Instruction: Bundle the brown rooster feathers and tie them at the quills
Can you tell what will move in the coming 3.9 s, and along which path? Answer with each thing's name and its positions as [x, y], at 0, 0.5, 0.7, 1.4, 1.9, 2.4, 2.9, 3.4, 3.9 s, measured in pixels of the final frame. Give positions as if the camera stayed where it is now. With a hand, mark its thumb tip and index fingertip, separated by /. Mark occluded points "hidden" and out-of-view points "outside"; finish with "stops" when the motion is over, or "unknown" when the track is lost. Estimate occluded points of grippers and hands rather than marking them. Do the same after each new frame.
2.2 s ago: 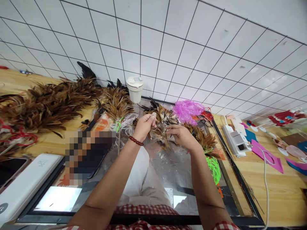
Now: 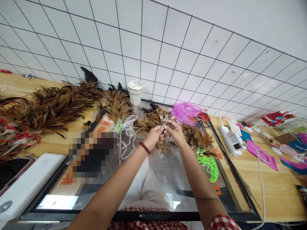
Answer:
small bunch of brown rooster feathers: [162, 134] [152, 139] [151, 139] [153, 136] [154, 137] [154, 138] [154, 139] [156, 139] [153, 138]
left hand: [167, 126]/[164, 132] [154, 129]/[154, 134] [153, 128]/[153, 134] [155, 129]/[156, 132] [157, 130]/[155, 131] [156, 128]/[155, 133] [158, 130]/[157, 133] [159, 132]/[158, 137] [154, 128]/[154, 133]
right hand: [164, 126]/[164, 125] [161, 137]/[161, 138] [160, 142]/[161, 143] [156, 130]/[157, 131] [156, 133]/[158, 131] [165, 128]/[164, 127] [155, 134]/[156, 133] [157, 132]/[157, 130] [166, 145]/[167, 144]

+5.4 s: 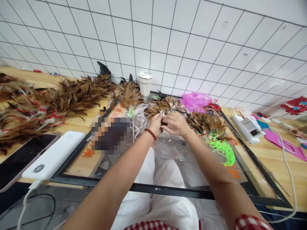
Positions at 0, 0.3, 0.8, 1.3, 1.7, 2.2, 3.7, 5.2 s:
small bunch of brown rooster feathers: [162, 121] [165, 120] [167, 121] [168, 122] [164, 121] [166, 122] [162, 119] [160, 120]
left hand: [165, 112]/[164, 115] [167, 113]/[166, 119] [170, 114]/[169, 120] [172, 116]/[171, 121] [166, 113]/[166, 118] [168, 115]/[168, 119] [163, 111]/[164, 115] [162, 111]/[161, 115]
right hand: [164, 123]/[163, 122] [168, 114]/[168, 114] [169, 115]/[168, 113] [168, 114]/[170, 116] [176, 130]/[175, 131] [172, 119]/[168, 121] [173, 120]/[172, 119] [169, 122]/[166, 124]

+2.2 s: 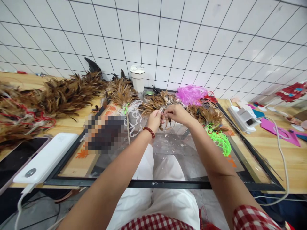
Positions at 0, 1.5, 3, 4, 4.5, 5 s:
left hand: [163, 110]/[163, 115] [157, 107]/[159, 111] [156, 107]/[156, 111] [162, 108]/[163, 114] stops
right hand: [167, 115]/[164, 116] [168, 116]/[167, 115] [164, 118]/[161, 119] [162, 110]/[163, 111] [166, 105]/[163, 106] [167, 104]/[168, 107]

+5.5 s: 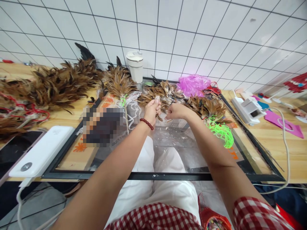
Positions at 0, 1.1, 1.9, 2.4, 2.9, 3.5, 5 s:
left hand: [159, 96]/[159, 104] [165, 100]/[165, 106] [157, 97]/[157, 103] [156, 97]/[157, 103] [162, 99]/[162, 104] [165, 100]/[164, 107] [161, 98]/[162, 103]
right hand: [167, 118]/[171, 118] [169, 97]/[166, 91] [169, 103]/[169, 104] [165, 107]/[164, 109] [165, 103]/[162, 99] [168, 100]/[165, 94] [160, 107]/[163, 110]

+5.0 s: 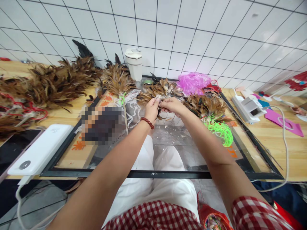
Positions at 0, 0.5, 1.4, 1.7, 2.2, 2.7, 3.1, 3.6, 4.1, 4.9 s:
small bunch of brown rooster feathers: [158, 107] [158, 108] [164, 110] [164, 109] [162, 111] [165, 110] [163, 108] [161, 109] [161, 109] [164, 109]
left hand: [160, 97]/[161, 101] [161, 99]/[162, 103] [169, 102]/[167, 108] [168, 100]/[167, 106] [168, 101]/[164, 108] [171, 103]/[168, 109] [167, 102]/[168, 105] [164, 97]/[163, 105] [163, 96]/[162, 103] [166, 99]/[165, 106]
right hand: [159, 105]/[162, 108] [159, 100]/[162, 99] [166, 103]/[167, 102] [163, 100]/[166, 100] [167, 104]/[162, 101] [166, 101]/[168, 102] [163, 99]/[164, 101] [163, 100]/[156, 94] [165, 99]/[160, 92] [162, 96]/[164, 98]

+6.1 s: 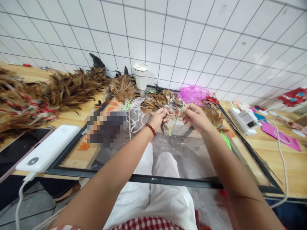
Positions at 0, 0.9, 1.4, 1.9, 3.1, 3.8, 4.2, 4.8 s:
small bunch of brown rooster feathers: [165, 119] [169, 123] [166, 120] [167, 113] [163, 117] [169, 122] [166, 121] [165, 119]
short neon green string: [176, 121] [174, 112] [171, 112] [171, 107] [167, 110] stops
left hand: [169, 109]/[167, 114] [176, 122]/[173, 126] [170, 111]/[170, 116] [170, 109]/[170, 115] [168, 108]/[166, 110] [177, 119]/[170, 124] [172, 114]/[171, 119] [168, 115]/[168, 118]
right hand: [183, 110]/[186, 111] [172, 112]/[173, 107] [171, 114]/[174, 111] [175, 105]/[176, 101] [168, 113]/[171, 114] [173, 113]/[169, 114] [172, 115]/[170, 117] [171, 117]/[171, 118]

